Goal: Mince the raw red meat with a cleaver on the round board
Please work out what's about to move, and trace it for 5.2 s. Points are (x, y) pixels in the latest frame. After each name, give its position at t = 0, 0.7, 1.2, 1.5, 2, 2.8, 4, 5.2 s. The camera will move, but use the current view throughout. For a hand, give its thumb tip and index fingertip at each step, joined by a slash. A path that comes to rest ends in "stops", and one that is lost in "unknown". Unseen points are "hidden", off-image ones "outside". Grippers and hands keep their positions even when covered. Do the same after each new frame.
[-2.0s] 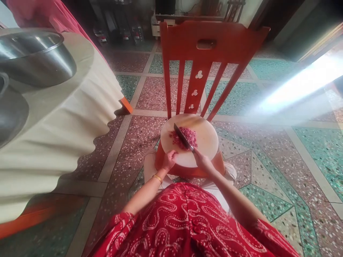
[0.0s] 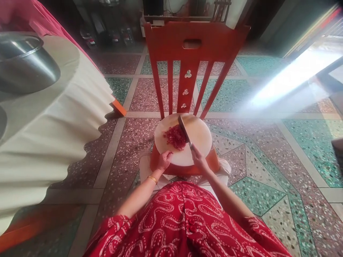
steel cleaver: (184, 131) (177, 113) (174, 137) (174, 122) (179, 135) (180, 134) (184, 118) (186, 120)
right hand: (192, 151)/(192, 144) (191, 146)/(190, 136) (185, 152)/(183, 144) (187, 150)/(186, 140) (190, 150)/(187, 144) (191, 146)/(188, 139) (196, 141)/(194, 132) (197, 144)/(196, 136)

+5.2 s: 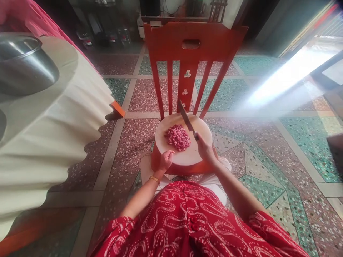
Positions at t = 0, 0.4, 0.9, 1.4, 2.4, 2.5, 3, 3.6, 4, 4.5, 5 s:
steel cleaver: (186, 119) (187, 130) (188, 126) (181, 126) (179, 142) (180, 139) (178, 140) (182, 130) (192, 137) (183, 129) (178, 132)
left hand: (172, 154)/(174, 154) (172, 154)/(174, 155) (172, 154)/(175, 155) (172, 154)/(174, 154) (163, 162)/(165, 162) (163, 162)/(165, 162) (168, 157)/(170, 157) (167, 159)/(169, 159) (169, 156)/(172, 156) (170, 150)/(173, 150) (170, 150)/(173, 150)
right hand: (198, 143)/(196, 135) (198, 141)/(196, 136) (201, 141)/(198, 135) (195, 149)/(193, 141) (192, 150)/(192, 147) (192, 148)/(192, 146) (186, 155)/(184, 152) (189, 143)/(186, 145) (204, 150)/(200, 152) (193, 144)/(192, 136) (190, 146)/(187, 137)

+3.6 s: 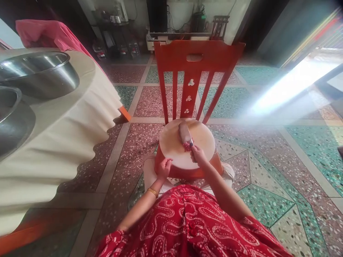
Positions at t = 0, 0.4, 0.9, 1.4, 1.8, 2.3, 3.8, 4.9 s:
steel cleaver: (185, 133) (195, 139) (186, 133) (182, 135) (182, 134) (184, 124) (183, 123) (182, 118)
left hand: (170, 161)/(172, 161) (172, 157)/(175, 158) (173, 152)/(176, 152) stops
right hand: (192, 146)/(189, 148) (206, 153)/(202, 154) (196, 146)/(195, 139) (192, 148)/(190, 140) (192, 149)/(190, 140) (194, 146)/(193, 137) (192, 144)/(191, 135) (192, 145)/(191, 135)

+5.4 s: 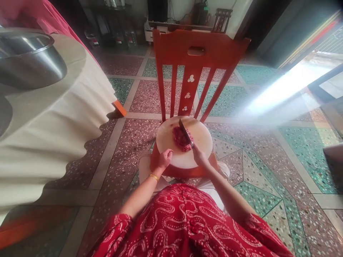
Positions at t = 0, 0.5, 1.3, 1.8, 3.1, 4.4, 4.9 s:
steel cleaver: (185, 133) (189, 129) (188, 128) (197, 126) (201, 125) (198, 117) (188, 133)
right hand: (194, 147)/(193, 140) (198, 145)/(197, 138) (199, 150)/(197, 142) (204, 150)/(204, 142) (209, 148)/(209, 140) (205, 150)/(205, 140) (199, 146)/(198, 139)

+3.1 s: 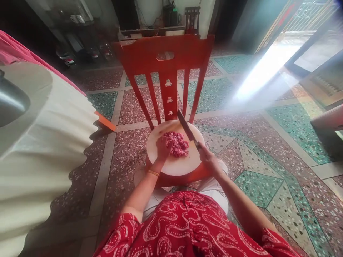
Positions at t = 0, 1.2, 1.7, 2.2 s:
steel cleaver: (187, 128) (181, 122) (176, 140) hidden
left hand: (173, 142)/(172, 141) (158, 157)/(158, 153) unknown
right hand: (199, 152)/(197, 142) (195, 155)/(193, 144) (189, 152)/(187, 143) unknown

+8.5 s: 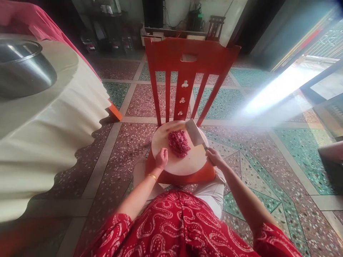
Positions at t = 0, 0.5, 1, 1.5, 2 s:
steel cleaver: (195, 135) (185, 129) (185, 138) (188, 118) (181, 119)
right hand: (206, 151)/(207, 154) (195, 135)/(197, 140) (202, 141)/(204, 139) (199, 151)/(200, 141) (190, 152)/(191, 140)

